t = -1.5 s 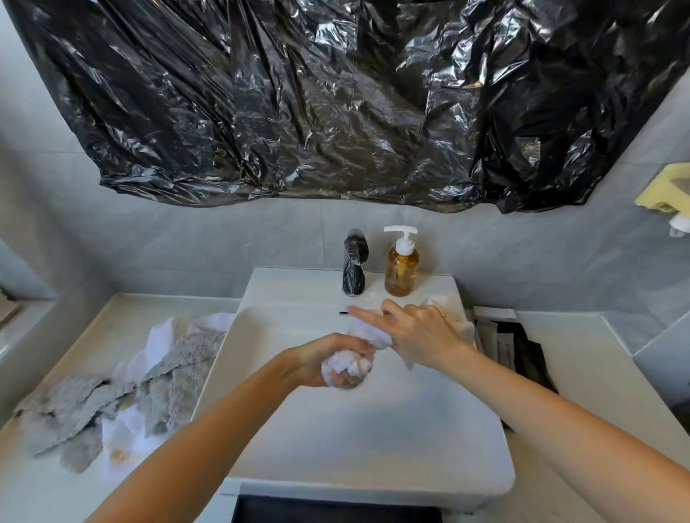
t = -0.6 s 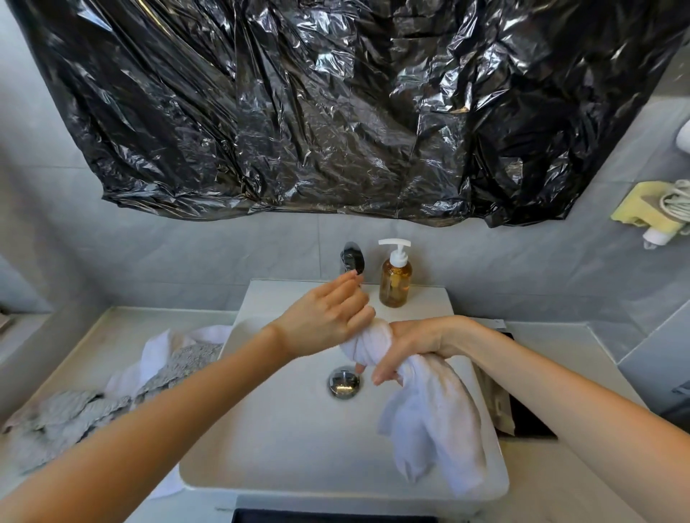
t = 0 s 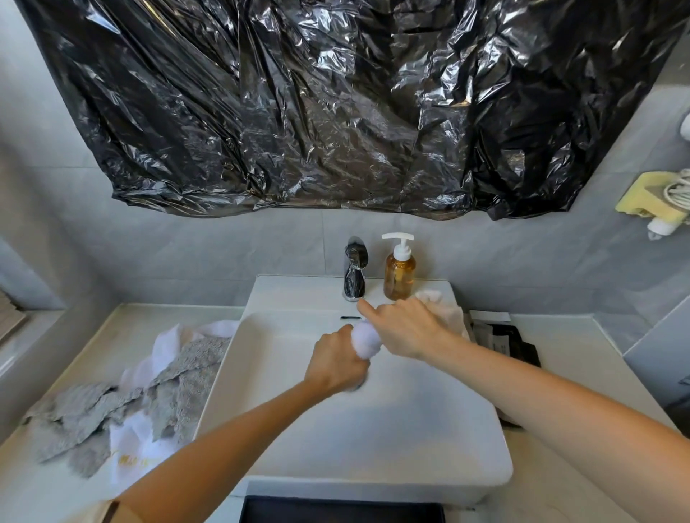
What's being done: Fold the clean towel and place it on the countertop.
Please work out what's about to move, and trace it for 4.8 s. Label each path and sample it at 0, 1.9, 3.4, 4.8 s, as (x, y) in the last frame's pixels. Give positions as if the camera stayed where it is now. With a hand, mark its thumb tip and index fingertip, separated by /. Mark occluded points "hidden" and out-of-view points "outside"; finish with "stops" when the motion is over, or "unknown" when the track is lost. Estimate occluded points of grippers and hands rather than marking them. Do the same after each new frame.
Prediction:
white hand towel: (369, 339) (374, 317) (377, 382) (376, 342)
left hand: (359, 355)/(358, 343) (332, 314)/(364, 293) (396, 362)/(390, 361) (333, 365)/(370, 322)
right hand: (386, 320)/(356, 293) (369, 343)/(371, 333) (384, 322)/(377, 307) (380, 359)/(369, 337)

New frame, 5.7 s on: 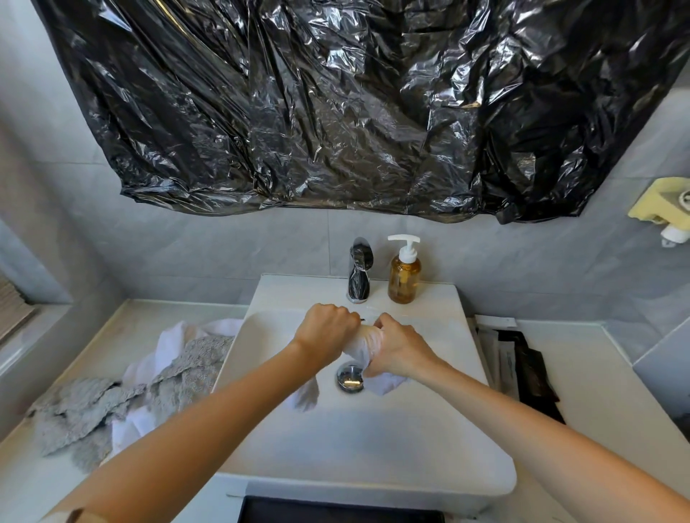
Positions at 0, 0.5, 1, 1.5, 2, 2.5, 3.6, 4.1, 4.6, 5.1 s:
white hand towel: (361, 347) (357, 381) (386, 399) (377, 343) (376, 348) (357, 402) (356, 333) (310, 282) (285, 256) (242, 244)
left hand: (332, 326)/(345, 320) (359, 364)/(356, 360) (390, 369)/(382, 360) (356, 355)/(365, 316) (368, 335)/(378, 307) (365, 365)/(367, 359) (359, 358)/(333, 328) (299, 251)/(305, 273) (203, 243)/(226, 239) (186, 306)/(220, 232)
right hand: (362, 373)/(374, 332) (411, 339)/(381, 320) (397, 309)/(375, 302) (395, 362)/(395, 340) (379, 393)/(387, 378) (402, 351)/(381, 309) (383, 353)/(386, 322) (350, 242)/(369, 275) (361, 153)/(367, 186) (225, 37)/(222, 59)

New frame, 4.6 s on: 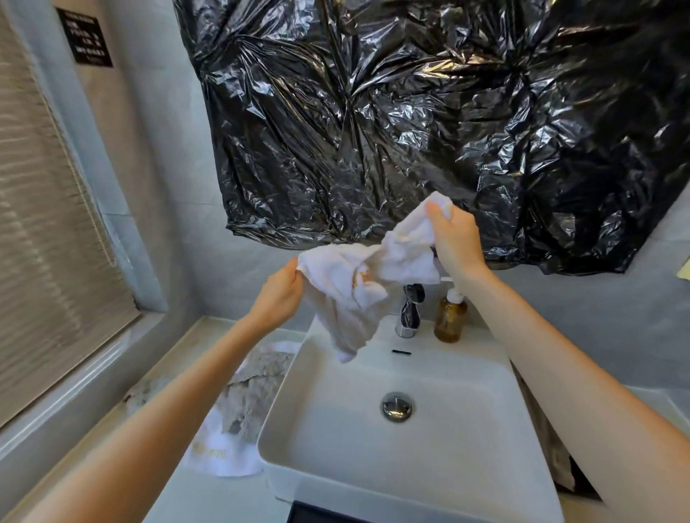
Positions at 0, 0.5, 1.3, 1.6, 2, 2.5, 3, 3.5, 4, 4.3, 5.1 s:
white hand towel: (361, 278) (335, 265) (273, 291) (259, 286) (259, 291) (277, 292) (269, 275) (239, 286) (209, 279) (225, 285) (216, 280)
left hand: (300, 264)/(314, 264) (280, 311)/(308, 259) (272, 196)/(285, 205) (260, 190)/(270, 196) (253, 194)/(271, 206) (223, 264)/(232, 254) (195, 220)/(192, 223) (203, 244)/(218, 215) (212, 201)/(223, 199) (193, 191)/(203, 185) (184, 245)/(162, 247)
right hand: (427, 206)/(431, 229) (347, 132)/(339, 143) (316, 238)/(331, 248) (325, 252)/(326, 269) (278, 266)/(276, 270) (352, 204)/(355, 211) (341, 217)/(363, 223) (336, 227)/(327, 225) (281, 307)/(280, 335) (275, 323)/(270, 323) (296, 216)/(292, 220)

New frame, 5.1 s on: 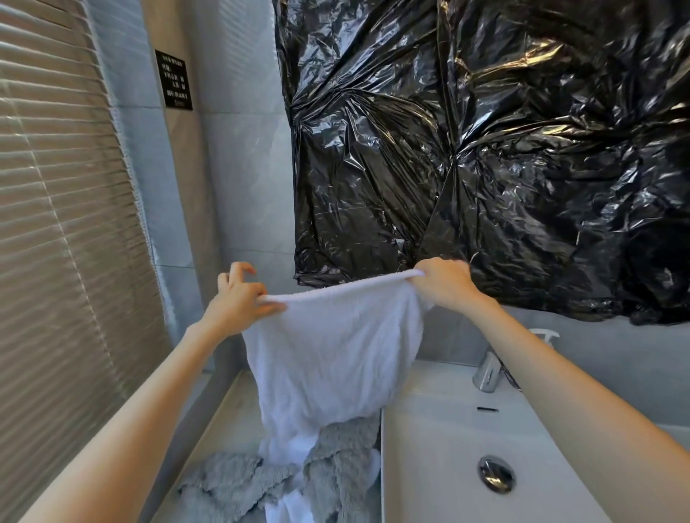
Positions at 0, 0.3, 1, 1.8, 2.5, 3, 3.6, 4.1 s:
white hand towel: (334, 350) (351, 356) (334, 317) (299, 338) (287, 374) (267, 376) (253, 424) (258, 425)
left hand: (286, 307)/(258, 310) (293, 280)/(290, 298) (285, 243)/(295, 250) (289, 275)/(304, 275) (264, 341)/(239, 299) (223, 358)/(226, 348) (215, 416)/(227, 409) (231, 415)/(243, 400)
right hand: (422, 277)/(429, 284) (399, 267)/(396, 270) (349, 273)/(346, 263) (329, 334)/(305, 348) (310, 346)/(334, 319) (284, 359)/(290, 349) (270, 418)/(269, 410) (269, 412)/(263, 397)

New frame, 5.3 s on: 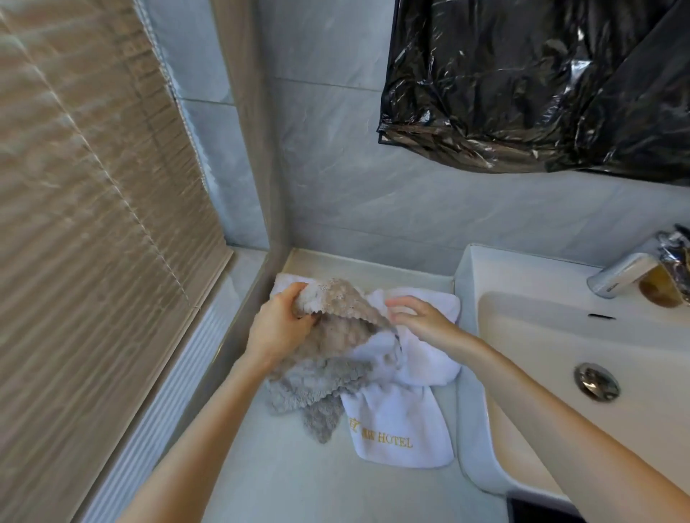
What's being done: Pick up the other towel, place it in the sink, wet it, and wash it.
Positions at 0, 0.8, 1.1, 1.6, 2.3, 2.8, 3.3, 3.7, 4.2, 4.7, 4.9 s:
white towel with gold hotel lettering: (404, 377) (416, 271) (537, 226) (595, 348) (556, 368) (555, 367) (581, 372) (615, 359) (651, 327) (660, 358) (605, 403)
gray fluffy cloth: (334, 318) (262, 333) stops
left hand: (315, 310)/(312, 285) (409, 280)/(382, 209) (570, 204)/(551, 140) (688, 321)/(623, 287) (673, 350)/(647, 321) (676, 354)/(641, 326) outside outside outside outside (681, 319)/(667, 323)
right hand: (389, 313)/(383, 302) (458, 255)/(461, 235) (672, 197)/(686, 152) outside outside outside outside outside outside outside outside

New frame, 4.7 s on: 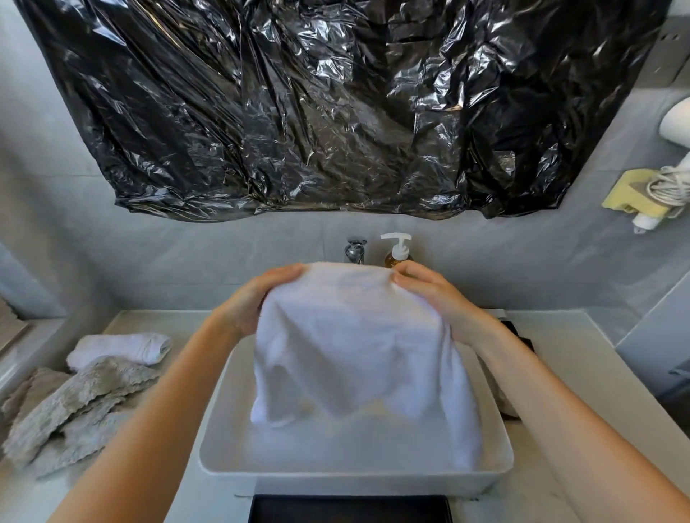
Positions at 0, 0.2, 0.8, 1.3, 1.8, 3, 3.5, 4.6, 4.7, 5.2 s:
white towel with gold hotel lettering: (356, 340) (360, 387) (360, 384) (373, 379) (360, 388) (376, 386) (373, 378) (377, 376) (378, 376) (372, 373)
left hand: (312, 273)/(322, 281) (320, 305)/(314, 310) (324, 303)/(322, 303) (338, 293)/(337, 310) (330, 289)/(330, 301) (343, 303)/(345, 302) (344, 333)/(333, 319) (351, 305)/(353, 306) (350, 300)/(356, 307) (328, 304)/(333, 305)
right hand: (388, 279)/(391, 282) (386, 315)/(387, 317) (389, 309)/(391, 315) (411, 297)/(407, 301) (357, 316)/(359, 322) (360, 327)/(379, 334) (388, 296)/(385, 306) (413, 311)/(417, 321) (415, 310)/(415, 320) (402, 305)/(397, 308)

